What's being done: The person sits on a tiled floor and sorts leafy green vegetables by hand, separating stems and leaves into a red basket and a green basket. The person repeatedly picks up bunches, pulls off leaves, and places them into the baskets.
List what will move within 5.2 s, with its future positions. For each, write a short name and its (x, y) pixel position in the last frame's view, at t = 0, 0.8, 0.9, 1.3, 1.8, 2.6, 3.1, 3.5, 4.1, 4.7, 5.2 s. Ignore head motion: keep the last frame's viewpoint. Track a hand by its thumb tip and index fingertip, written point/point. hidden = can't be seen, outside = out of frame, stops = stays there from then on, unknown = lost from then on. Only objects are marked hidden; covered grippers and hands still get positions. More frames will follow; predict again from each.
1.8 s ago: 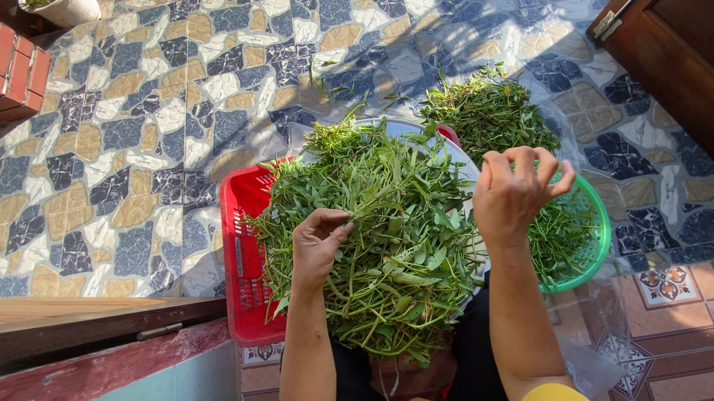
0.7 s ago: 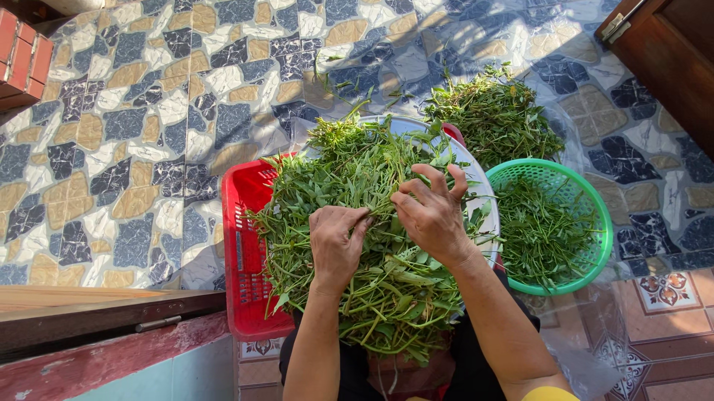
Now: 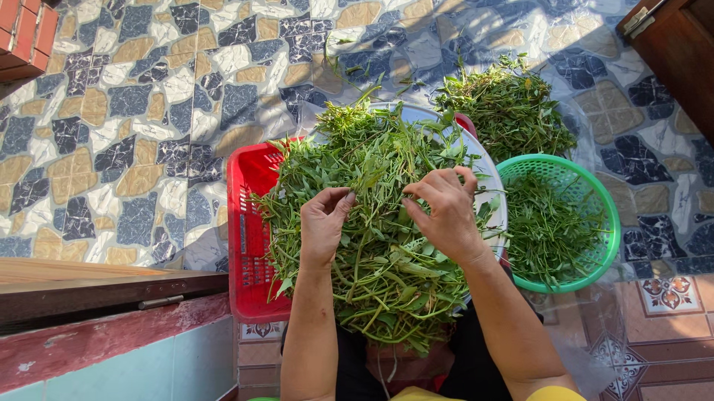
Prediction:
leafy green sprig: (374, 182) (391, 187) (394, 194) (394, 200) (387, 193) (387, 193) (383, 199) (386, 196) (404, 207) (403, 202) hidden
left hand: (353, 197)/(355, 191) (379, 210)/(378, 194) (387, 216)/(390, 195) (388, 220)/(386, 211) (379, 209)/(375, 205) (370, 210)/(368, 206) (374, 215)/(379, 209) (372, 214)/(374, 207) (394, 224)/(393, 219) (401, 218)/(402, 213) (376, 197)/(366, 193)
right hand: (406, 203)/(407, 194) (406, 198)/(409, 206) (398, 207)/(402, 211) (397, 206)/(391, 216) (396, 207)/(391, 203) (459, 183)/(463, 176) (400, 209)/(391, 203) (406, 202)/(402, 195) (420, 191)/(418, 191) (412, 208)/(410, 205) (489, 180)/(490, 177)

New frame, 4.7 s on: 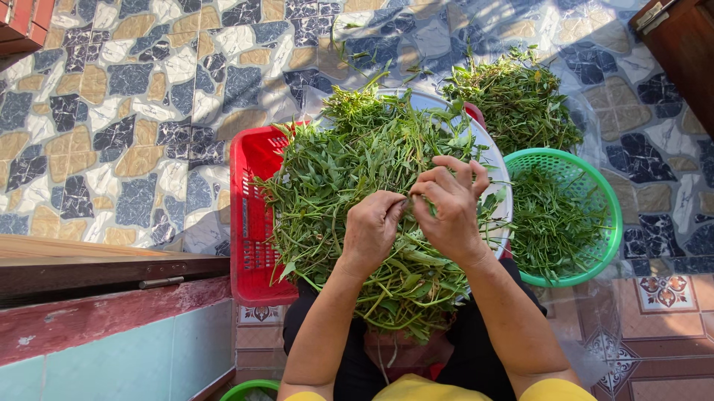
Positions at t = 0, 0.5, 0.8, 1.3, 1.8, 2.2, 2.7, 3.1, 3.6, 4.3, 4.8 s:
leafy green sprig: hidden hidden (394, 163) (404, 162) (394, 155) (393, 163) (389, 164) (391, 165) (388, 164) (386, 164) (397, 178)
left hand: (406, 205)/(407, 200) (380, 185)/(370, 180) (377, 189)/(372, 181) (369, 203)/(358, 180) (359, 183)/(356, 176) (370, 194)/(367, 185) (362, 187)/(362, 179) (365, 192)/(367, 183) (358, 186)/(362, 184) (364, 187)/(359, 180) (392, 200)/(388, 193)
right hand: (418, 196)/(415, 193) (496, 170)/(497, 167) (421, 178)/(425, 168) (423, 165)/(420, 162) (423, 160)/(446, 131) (398, 179)/(391, 176) (410, 173)/(412, 170) (411, 174)/(410, 169) (413, 179)/(413, 177) (410, 182)/(409, 178) (411, 176)/(410, 175)

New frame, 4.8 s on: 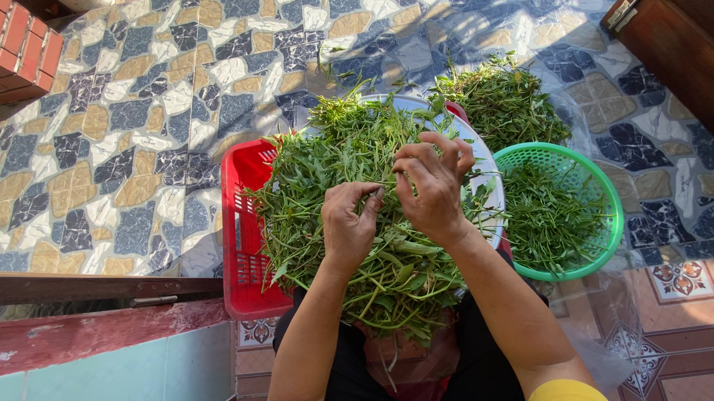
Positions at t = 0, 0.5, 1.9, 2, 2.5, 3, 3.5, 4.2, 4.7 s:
leafy green sprig: hidden hidden (389, 156) (388, 156) (384, 166) (387, 166) (378, 167) (373, 167) (372, 163)
left hand: (384, 194)/(380, 188) (362, 184)/(352, 185) (373, 186)/(372, 187) (373, 186)/(372, 188) (369, 189)/(367, 190) (370, 190)/(367, 187) (366, 187)/(362, 186) (360, 185)/(355, 187) (355, 182)/(356, 182)
right hand: (401, 172)/(399, 170) (458, 158)/(463, 154) (401, 160)/(405, 143) (399, 161)/(403, 155) (399, 166)/(395, 159) (404, 163)/(405, 164) (389, 182)/(388, 179) (405, 158)/(386, 152) (422, 152)/(425, 149)

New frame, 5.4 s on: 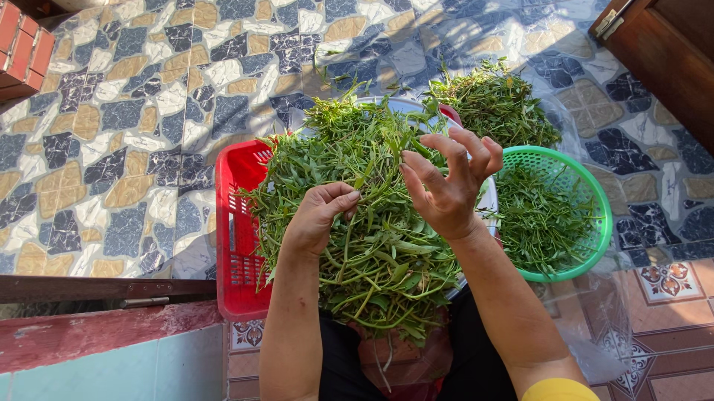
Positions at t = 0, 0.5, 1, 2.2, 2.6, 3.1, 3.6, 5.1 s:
leafy green sprig: (370, 173) (351, 164) (359, 167) hidden hidden hidden hidden hidden
leafy green sprig: hidden hidden hidden (402, 165) (402, 148) (399, 147) (400, 152) (389, 157)
left hand: (355, 195)/(358, 200) (345, 179)/(345, 183) (367, 181)/(366, 184) (377, 230)/(378, 221) (370, 192)/(360, 175) (379, 184)/(375, 175) stops
right hand: (404, 163)/(406, 160) (424, 150)/(424, 147) (382, 180)/(373, 178) (407, 180)/(418, 177) (405, 169)/(405, 166) (418, 153)/(424, 138) (421, 156)/(420, 145) (400, 178)/(396, 176)

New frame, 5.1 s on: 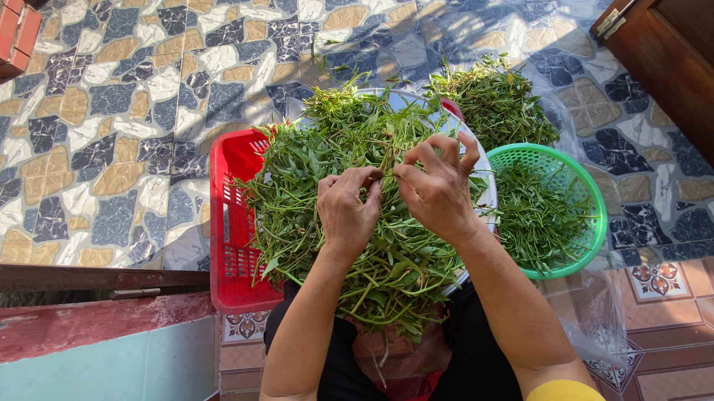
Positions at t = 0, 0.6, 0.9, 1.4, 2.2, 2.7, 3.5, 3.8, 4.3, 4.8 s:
leafy green sprig: hidden hidden hidden hidden hidden hidden hidden hidden (393, 174) (395, 159)
left hand: (381, 183)/(379, 173) (383, 198)/(377, 187) (387, 198)/(384, 189) (379, 190)/(374, 185) (391, 207)/(399, 174) (384, 198)/(397, 180) (386, 186)/(387, 176) (388, 207)/(390, 201) (384, 190)/(379, 189) (378, 184)/(373, 176)
right hand: (401, 175)/(397, 173) (481, 146)/(483, 142) (410, 179)/(401, 173) (412, 180)/(411, 167) (414, 171)/(414, 163) (417, 167)/(417, 161) (402, 183)/(400, 177) (435, 152)/(435, 151) (468, 146)/(469, 144) (404, 179)/(406, 171)

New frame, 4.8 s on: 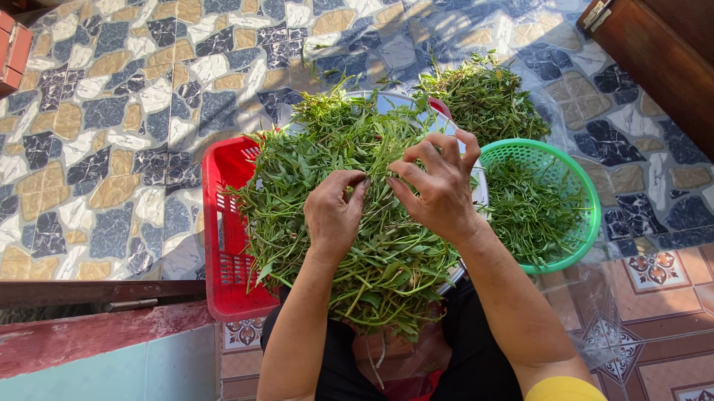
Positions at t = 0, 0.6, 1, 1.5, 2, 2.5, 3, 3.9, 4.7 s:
leafy green sprig: (383, 158) (384, 155) (382, 164) (378, 163) (380, 166) (373, 173) hidden hidden hidden
left hand: (367, 183)/(362, 176) (361, 186)/(358, 178) (366, 189)/(367, 182) (358, 182)/(354, 178) (361, 185)/(359, 180) (369, 187)/(367, 182) (392, 192)/(379, 174) (354, 211)/(353, 193) (349, 176)/(348, 172)
right hand: (393, 177)/(394, 169) (406, 165)/(410, 157) (397, 171)/(393, 171) (409, 162)/(409, 154) (415, 152)/(417, 149) (387, 178)/(381, 173) (532, 138)/(518, 131) (394, 168)/(392, 153) (403, 167)/(405, 136)

